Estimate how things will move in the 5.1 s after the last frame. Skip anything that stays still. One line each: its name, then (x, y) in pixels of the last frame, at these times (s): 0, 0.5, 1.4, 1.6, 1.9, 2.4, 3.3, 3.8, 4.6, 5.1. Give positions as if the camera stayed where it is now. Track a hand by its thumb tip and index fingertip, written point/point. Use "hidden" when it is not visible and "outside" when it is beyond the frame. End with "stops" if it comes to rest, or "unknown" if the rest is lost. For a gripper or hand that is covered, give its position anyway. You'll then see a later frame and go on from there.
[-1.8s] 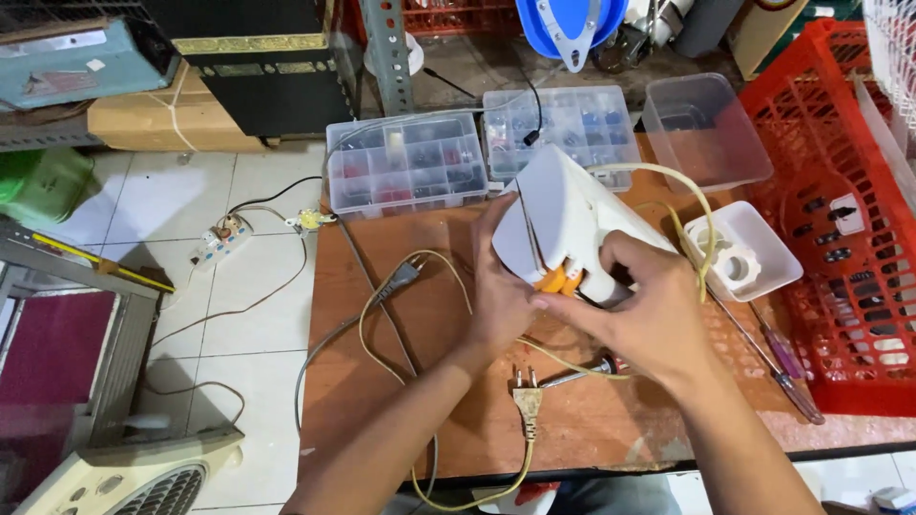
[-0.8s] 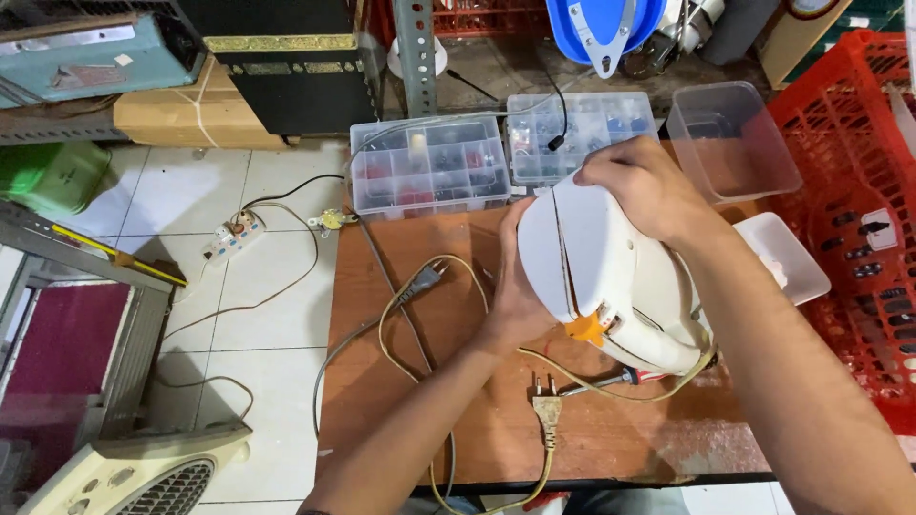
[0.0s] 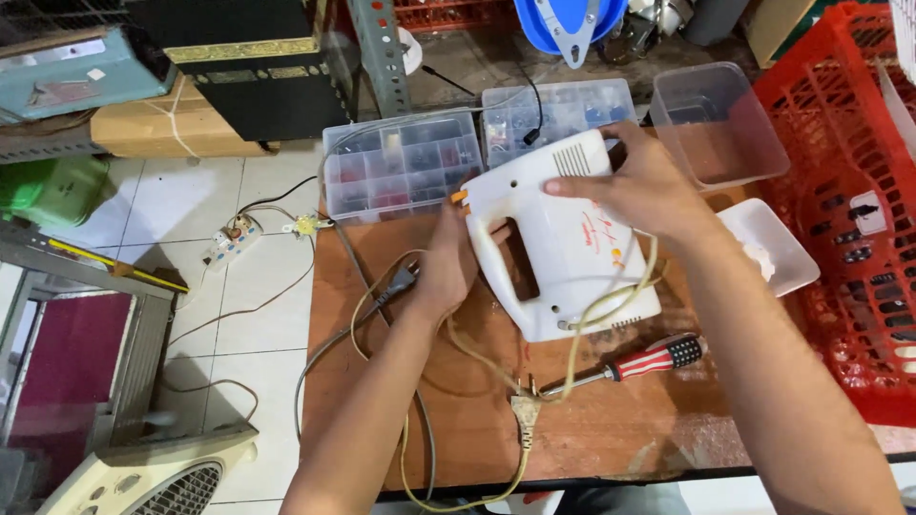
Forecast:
white electric hand mixer: (565, 236) (567, 247) (533, 286) (545, 272) (546, 272) (550, 271) (556, 280) (570, 252) (557, 262) (567, 266)
left hand: (467, 206)/(465, 180) (511, 229)/(482, 173) (586, 319)/(589, 256) (541, 329)/(563, 272) (527, 346)/(552, 293) (538, 329)/(548, 274) (536, 236)/(492, 183) (520, 281)/(478, 170) (500, 265)/(479, 184) (507, 269)/(485, 191)
right hand: (548, 202)/(587, 154) (608, 223)/(601, 159) (578, 240)/(553, 232) (572, 250)/(556, 178) (566, 270)/(553, 178) (544, 232)/(515, 246) (544, 246)/(516, 226) (587, 198)/(545, 212) (573, 210)/(550, 235) (526, 243)/(531, 169)

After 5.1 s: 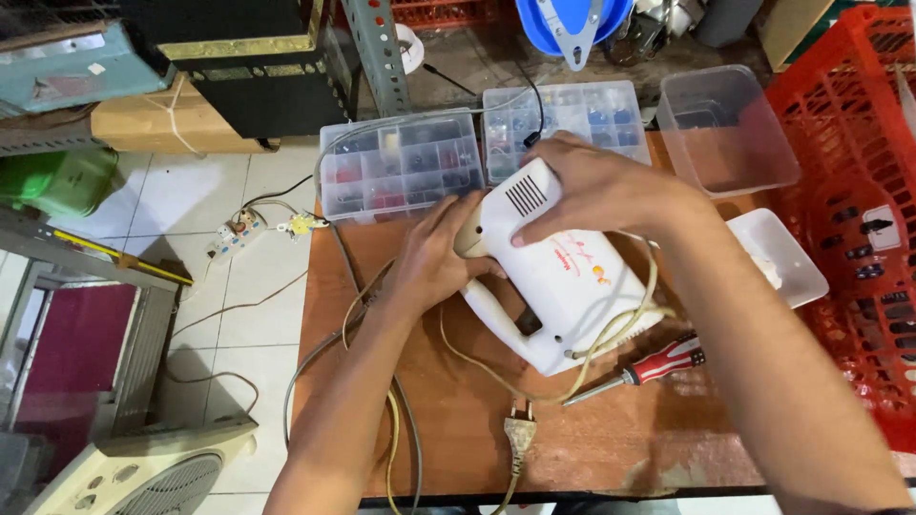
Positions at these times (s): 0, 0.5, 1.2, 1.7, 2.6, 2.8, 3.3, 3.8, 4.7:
white electric hand mixer: (561, 272) (556, 305) (568, 296) (566, 279) (595, 291) (607, 288) (614, 264) (619, 263) (609, 275)
screwdriver with American flag handle: (651, 366) (651, 366) (651, 366) (651, 366) (750, 409) (661, 355) (685, 352) (720, 337) (730, 346)
left hand: (501, 272)/(480, 192) (460, 221)/(480, 188) (503, 274)/(517, 231) (495, 255)/(503, 219) (511, 298)/(522, 254) (530, 319)/(540, 272) (564, 336)/(555, 302) (585, 356)/(538, 333) (585, 336)/(521, 224)
right hand: (517, 248)/(526, 171) (516, 328)/(470, 241) (570, 352)/(529, 223) (577, 303)/(520, 202) (743, 402)/(734, 387) (588, 373)/(669, 313) (623, 363)/(679, 296) (669, 367)/(696, 288) (689, 367)/(675, 306)

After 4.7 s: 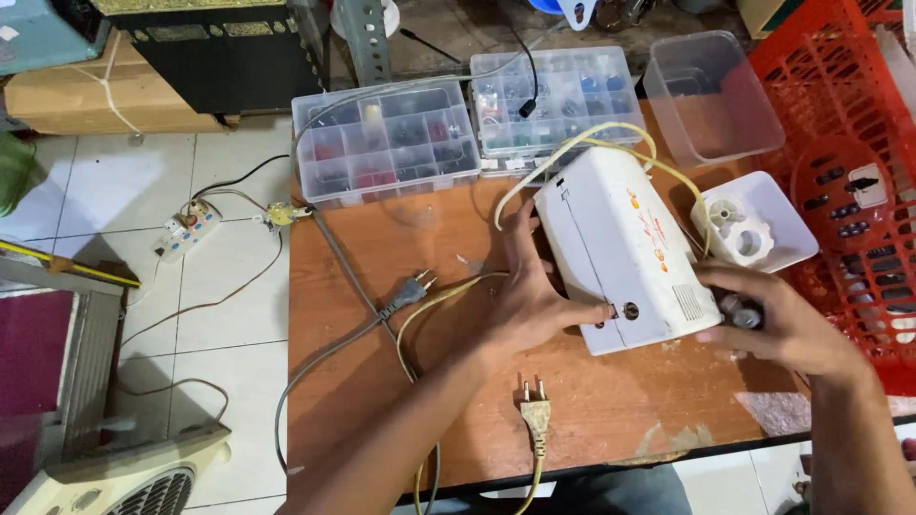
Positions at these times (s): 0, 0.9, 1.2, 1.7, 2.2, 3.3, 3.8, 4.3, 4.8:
white electric hand mixer: (623, 250) (613, 253) (618, 246) (610, 250) (608, 251) (607, 252) (599, 252) (592, 253) (588, 254)
screwdriver with American flag handle: (744, 313) (689, 284) (736, 279) (707, 317) (720, 323) (718, 317) (761, 353) (757, 350) (822, 360)
left hand: (614, 314)/(530, 201) (625, 316)/(531, 220) (614, 310)/(532, 210) (622, 383)/(643, 282) (597, 370)/(614, 244) (607, 385)/(616, 281) (615, 368)/(640, 307) (598, 353)/(624, 319) (603, 350)/(621, 303)
right hand: (703, 337)/(682, 277) (641, 317)/(656, 221) (686, 300)/(677, 220) (649, 359)/(659, 287) (656, 357)/(660, 285) (655, 348)/(658, 283) (762, 344)/(739, 305) (776, 340)/(723, 293) (823, 358)/(790, 318)

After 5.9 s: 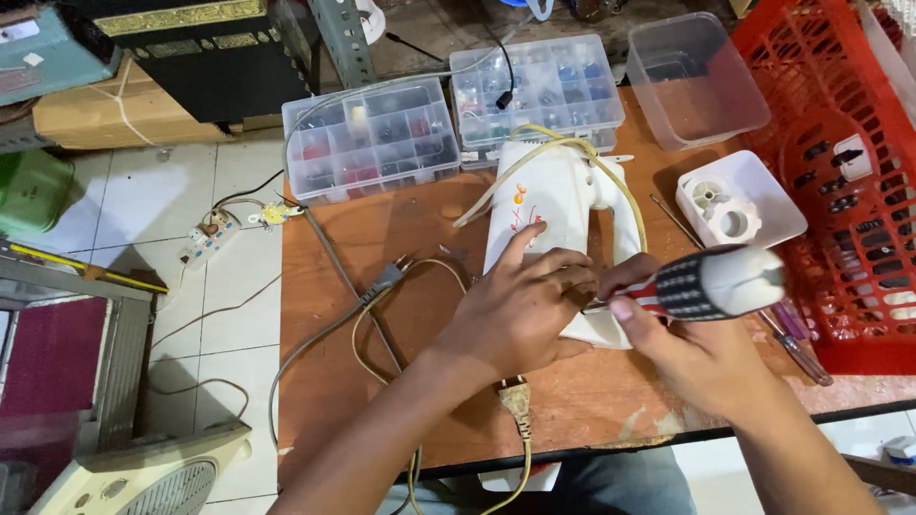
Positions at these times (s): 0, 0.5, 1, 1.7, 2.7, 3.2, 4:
screwdriver with American flag handle: (673, 290) (623, 285) (615, 289) (601, 288) (571, 266) (572, 225) (573, 193)
left hand: (586, 349)/(584, 298) (581, 350)/(587, 302) (583, 343)/(591, 299) (588, 351)/(587, 303) (592, 362)/(559, 312) (579, 349)/(568, 281) (580, 339)/(564, 277)
right hand: (616, 306)/(620, 329) (604, 325)/(662, 246) (615, 338)/(640, 259) (621, 314)/(622, 255) (587, 275)/(579, 187) (588, 215)/(586, 122) (533, 179)/(579, 79)

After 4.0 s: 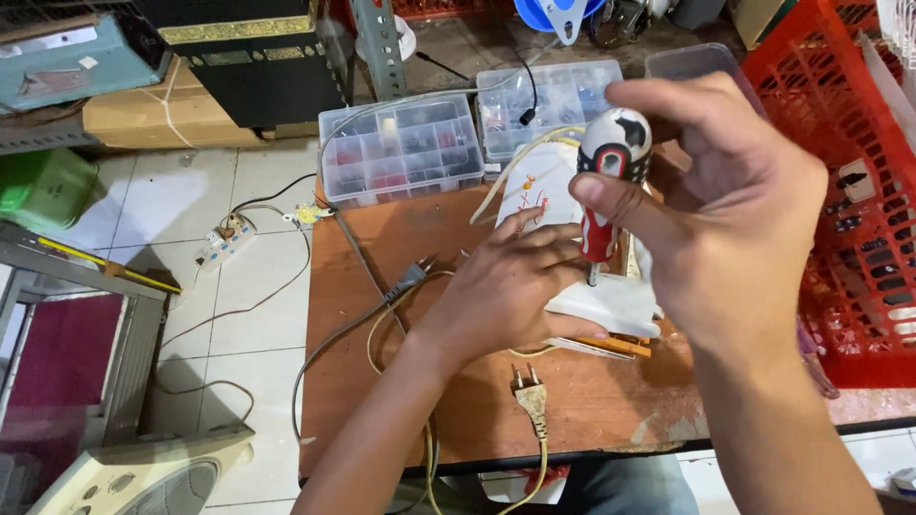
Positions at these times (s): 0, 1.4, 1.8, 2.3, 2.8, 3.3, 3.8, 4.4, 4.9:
white electric hand mixer: (565, 240) (581, 237) (585, 245) (583, 248) (567, 243) (569, 258) (558, 279) stops
screwdriver with American flag handle: (605, 193) (836, 254) (711, 232) (677, 211) (667, 216) (667, 232) (661, 240) stops
left hand: (599, 336)/(585, 279) (575, 329)/(583, 265) (594, 349)/(604, 280) (584, 307)/(611, 288) (566, 328)/(568, 250) (566, 336)/(580, 284) (571, 327)/(569, 328) (483, 273)/(453, 227) (432, 331)/(417, 255)
right hand: (570, 180)/(616, 93) (901, 206)/(869, 208) (671, 160)/(655, 165) (641, 180)/(634, 166) (650, 177)/(622, 163) (660, 220)/(620, 162) (635, 227)/(614, 189) stops

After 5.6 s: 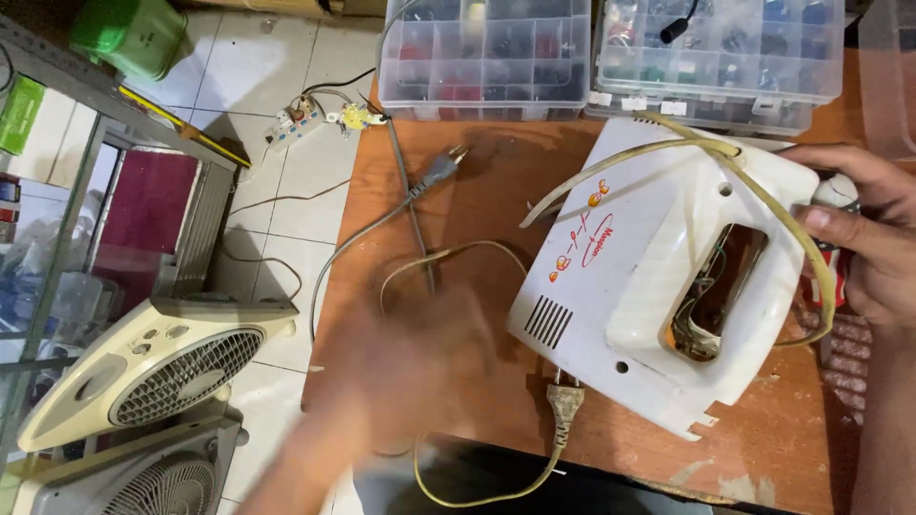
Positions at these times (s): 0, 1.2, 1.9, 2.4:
white electric hand mixer: (658, 272) (635, 266) (641, 269) (663, 273)
screwdriver with American flag handle: (830, 257) (843, 227) (878, 256) outside
beige power cord with plug: (564, 403) (515, 229) (634, 3) (774, 42)
left hand: (459, 363)/(462, 362) (448, 173)/(451, 144) outside outside
right hand: (798, 210)/(790, 154) (796, 289)/(812, 172) (789, 220)/(812, 209) (833, 226)/(856, 218)

